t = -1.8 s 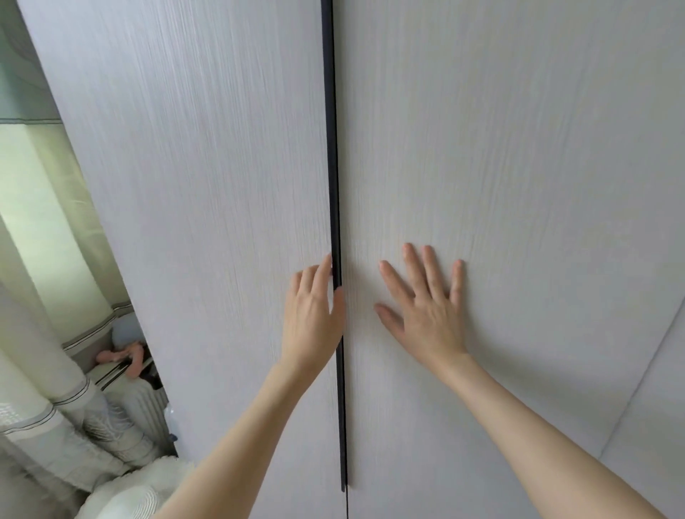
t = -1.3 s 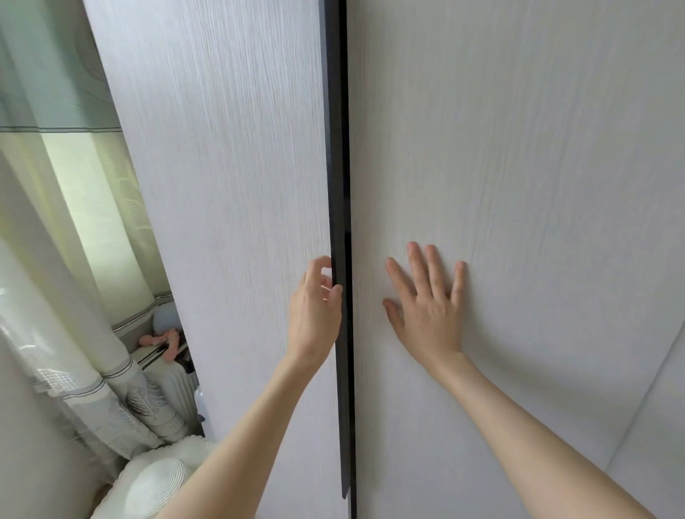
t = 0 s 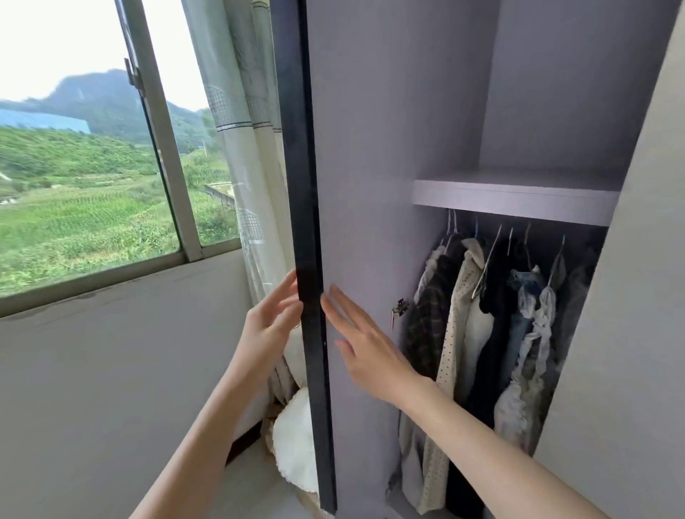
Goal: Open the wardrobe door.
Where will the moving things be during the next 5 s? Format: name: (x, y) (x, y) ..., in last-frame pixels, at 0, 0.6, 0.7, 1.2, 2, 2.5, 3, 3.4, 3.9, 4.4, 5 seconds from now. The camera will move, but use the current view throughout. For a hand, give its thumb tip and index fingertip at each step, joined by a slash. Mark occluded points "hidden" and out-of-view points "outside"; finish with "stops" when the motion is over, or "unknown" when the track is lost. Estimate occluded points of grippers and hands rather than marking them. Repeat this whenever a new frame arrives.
wardrobe door with long black handle: (353, 251) (334, 252) (333, 252) (303, 254) stops
plain wardrobe door without handle: (632, 342) (632, 342) (632, 342) (632, 342) outside outside outside hidden hidden hidden hidden
left hand: (307, 299)/(304, 263) (267, 295)/(250, 253) (273, 294)/(254, 253) (480, 284)/(477, 242) (632, 213)/(629, 169) (659, 251)/outside outside unknown
right hand: (334, 335)/(319, 290) (293, 319)/(272, 278) (300, 315)/(281, 276) (542, 276)/(537, 241) outside (682, 301)/outside outside unknown

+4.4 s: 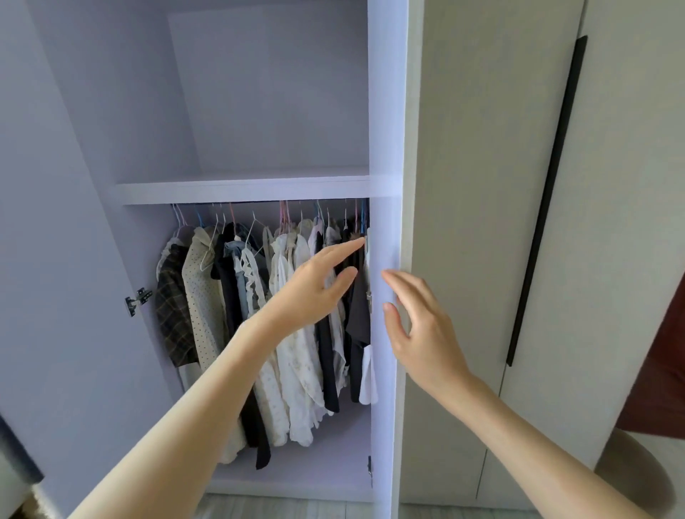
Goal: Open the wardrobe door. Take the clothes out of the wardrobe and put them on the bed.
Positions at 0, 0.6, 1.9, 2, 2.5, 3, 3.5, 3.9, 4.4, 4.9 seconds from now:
light gray drawstring pants on hanger: (189, 375) (189, 375) (189, 375) (189, 375) (174, 266) (182, 281) (176, 280) (173, 312) (183, 362) (194, 401)
left hand: (354, 267)/(364, 235) (189, 351)/(188, 321) (168, 272)/(156, 259) (175, 273)/(162, 260) (169, 259)/(163, 250) (171, 245)/(170, 248) (157, 249)/(156, 249) (157, 277)/(156, 275) (166, 326)/(161, 323) (32, 424)/(28, 397)
right hand: (390, 299)/(383, 269) (247, 327)/(254, 295) (176, 252)/(169, 243) (170, 253)/(161, 245) (183, 249)/(189, 257) (193, 250)/(194, 255) (196, 254)/(196, 255) (156, 257)/(156, 262) (152, 311)/(153, 315) (142, 345)/(144, 348)

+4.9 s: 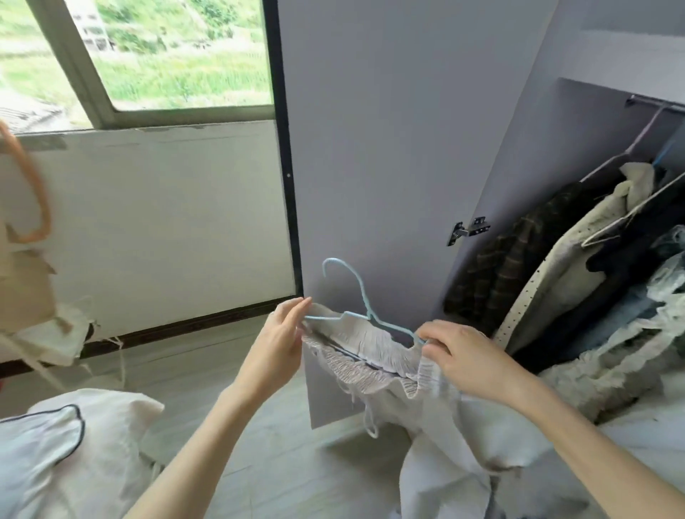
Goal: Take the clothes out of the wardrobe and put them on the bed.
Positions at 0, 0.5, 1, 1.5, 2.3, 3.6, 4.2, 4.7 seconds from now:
light gray drawstring pants on hanger: (428, 433) (252, 415) (104, 452) outside hidden outside outside outside
left hand: (294, 329)/(308, 297) (99, 368)/(95, 347) outside unknown
right hand: (424, 342)/(422, 354) (288, 301)/(274, 308) (91, 276)/(48, 283) outside unknown

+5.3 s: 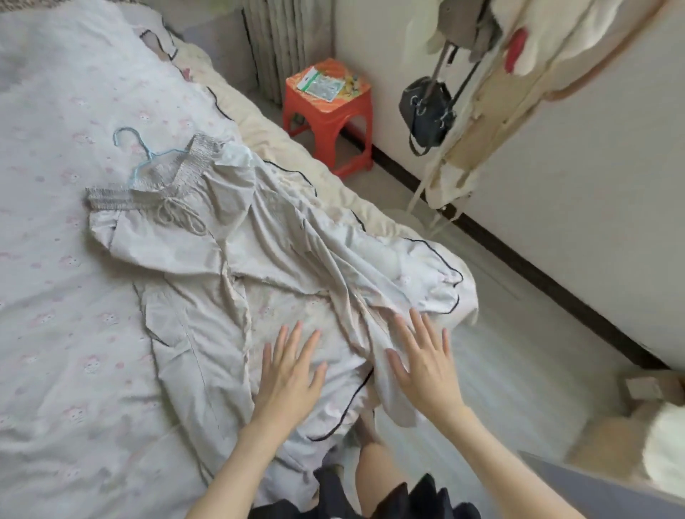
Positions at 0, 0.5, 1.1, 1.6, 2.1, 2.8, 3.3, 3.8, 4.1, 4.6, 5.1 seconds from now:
left hand: (322, 366)/(317, 341) (552, 501)/(549, 453) outside unknown
right hand: (388, 347)/(395, 320) outside outside unknown

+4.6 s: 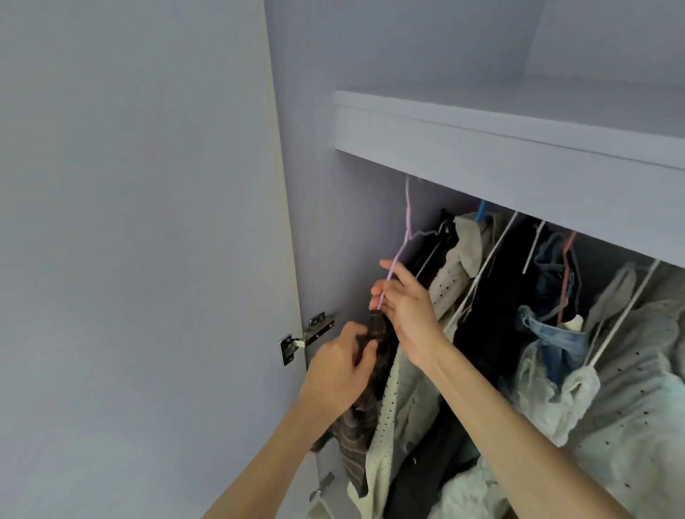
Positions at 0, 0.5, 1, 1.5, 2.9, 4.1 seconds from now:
brown plaid pleated skirt on hanger: (359, 417) outside outside outside hidden hidden
left hand: (372, 337)/(368, 332) outside outside unknown
right hand: (384, 283)/(376, 262) (374, 488)/(349, 477) outside outside unknown

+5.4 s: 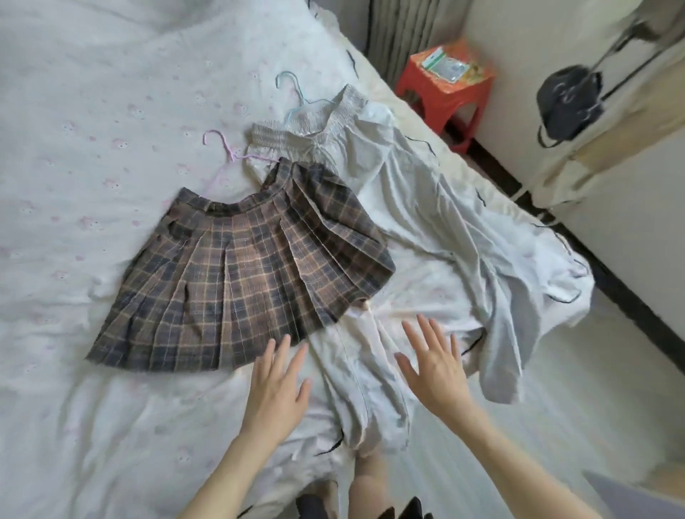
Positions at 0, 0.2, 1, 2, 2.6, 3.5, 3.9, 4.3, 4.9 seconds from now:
left hand: (307, 376)/(303, 343) (380, 415)/(375, 367) outside unknown
right hand: (396, 355)/(405, 334) (479, 426)/(486, 394) outside unknown

